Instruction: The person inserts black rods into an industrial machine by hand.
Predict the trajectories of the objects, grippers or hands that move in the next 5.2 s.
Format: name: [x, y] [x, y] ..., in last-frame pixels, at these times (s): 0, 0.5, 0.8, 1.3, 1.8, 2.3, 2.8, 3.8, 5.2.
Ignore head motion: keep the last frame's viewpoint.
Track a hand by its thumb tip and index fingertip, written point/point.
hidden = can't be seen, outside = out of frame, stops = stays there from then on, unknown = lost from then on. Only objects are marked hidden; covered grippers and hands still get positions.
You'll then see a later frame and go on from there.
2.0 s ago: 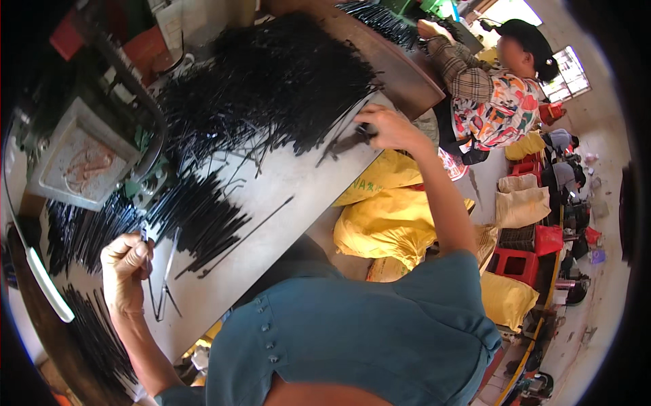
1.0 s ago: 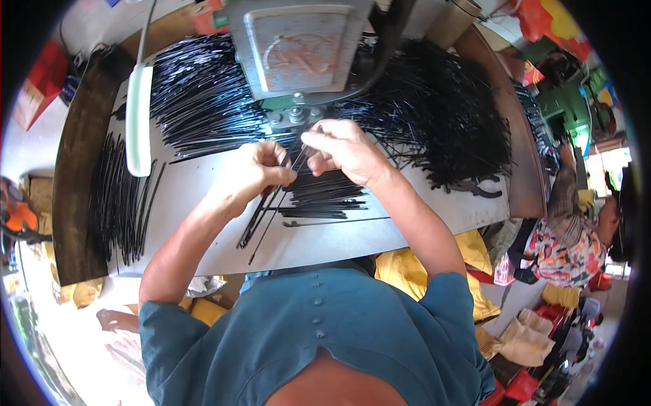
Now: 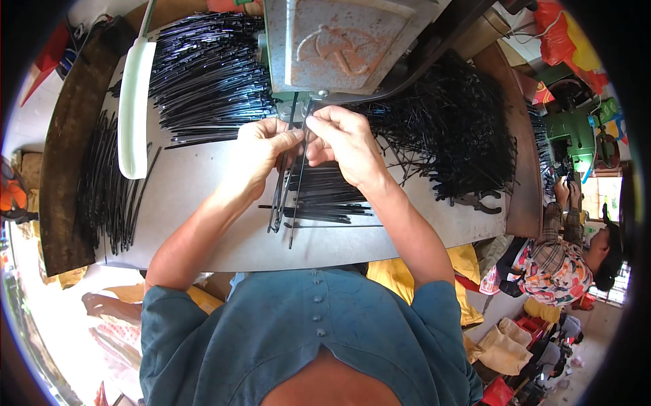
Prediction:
black folding umbrella rib assembly: [285, 178] [286, 176] [279, 176] [282, 177] [276, 172] [174, 179] [156, 190] stops
short black channel rod: hidden hidden hidden hidden hidden hidden hidden [321, 144] [298, 105]
left hand: [302, 131]/[296, 140] [301, 129]/[295, 138] [300, 131]/[294, 139] [302, 125]/[297, 136] [298, 128]/[289, 139] [198, 152]/[192, 151] [297, 155]/[300, 146] [300, 153]/[293, 149] [287, 115]/[291, 103]
right hand: [312, 118]/[309, 125] [312, 115]/[309, 123] [312, 114]/[309, 123] [312, 115]/[311, 124] [394, 128]/[391, 131] [393, 164]/[394, 164] [381, 164]/[383, 162] [349, 154]/[352, 151] [327, 119]/[320, 117]

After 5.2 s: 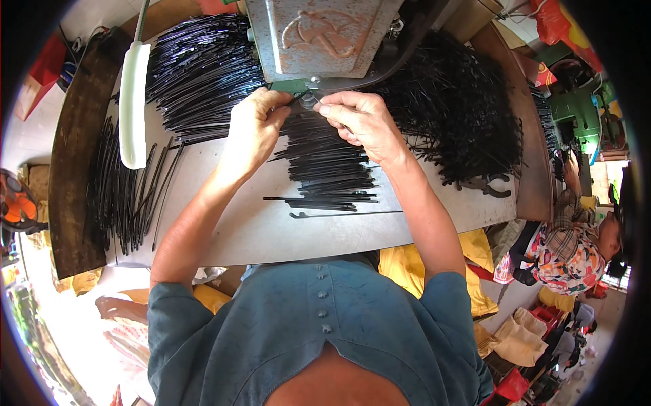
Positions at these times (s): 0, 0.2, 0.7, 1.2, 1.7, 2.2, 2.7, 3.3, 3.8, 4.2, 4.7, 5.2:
short black channel rod: [295, 98] [296, 97] [303, 99] [338, 125] [351, 103] [356, 101] [352, 99] [301, 139] [338, 96] [333, 94] [329, 94] [309, 109]
long black hinged rib: hidden hidden hidden [257, 128] [268, 111] [266, 113] [265, 111] [286, 179] [292, 95] [292, 90] [291, 93] [281, 100]
left hand: [285, 109]/[288, 97] [288, 107]/[291, 94] [290, 115]/[295, 106] [247, 139]/[249, 132] [265, 121]/[271, 107] [273, 120]/[282, 94] [273, 120]/[285, 96] [298, 158]/[299, 169] [288, 98]/[296, 111] [272, 86]/[282, 95] [276, 89]/[286, 99] [261, 91]/[273, 97]
right hand: [325, 109]/[318, 108] [324, 106]/[319, 105] [318, 106]/[314, 109] [336, 107]/[331, 110] [345, 101]/[338, 101] [347, 96]/[343, 94] [341, 96]/[340, 94] [297, 128]/[296, 135] [355, 88]/[341, 89] [347, 87]/[335, 89] [344, 88]/[334, 88] [358, 115]/[352, 119]

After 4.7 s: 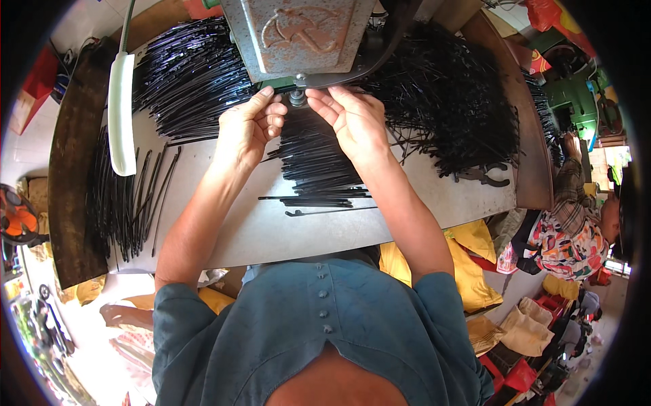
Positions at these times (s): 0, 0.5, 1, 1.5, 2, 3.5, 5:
short black channel rod: [320, 90] [302, 106] [313, 143] [263, 174] [261, 173] [264, 168] [241, 173]
long black hinged rib: [283, 91] [273, 99] [299, 147] [261, 159] [261, 157] [260, 154] [237, 165]
thin black wire rod: hidden hidden hidden [362, 172] [361, 163] [305, 171] [255, 180]
left hand: [268, 88]/[278, 98] [253, 91]/[265, 96] [267, 103]/[273, 102] [285, 120]/[281, 118] [288, 122]/[280, 118] [290, 105]/[284, 115] [267, 112]/[261, 119]
right hand: [335, 84]/[326, 84] [351, 109]/[345, 114] [462, 149]/[463, 141] [314, 111]/[313, 107] [310, 99]/[311, 110] [300, 98]/[300, 112] [378, 118]/[375, 121]

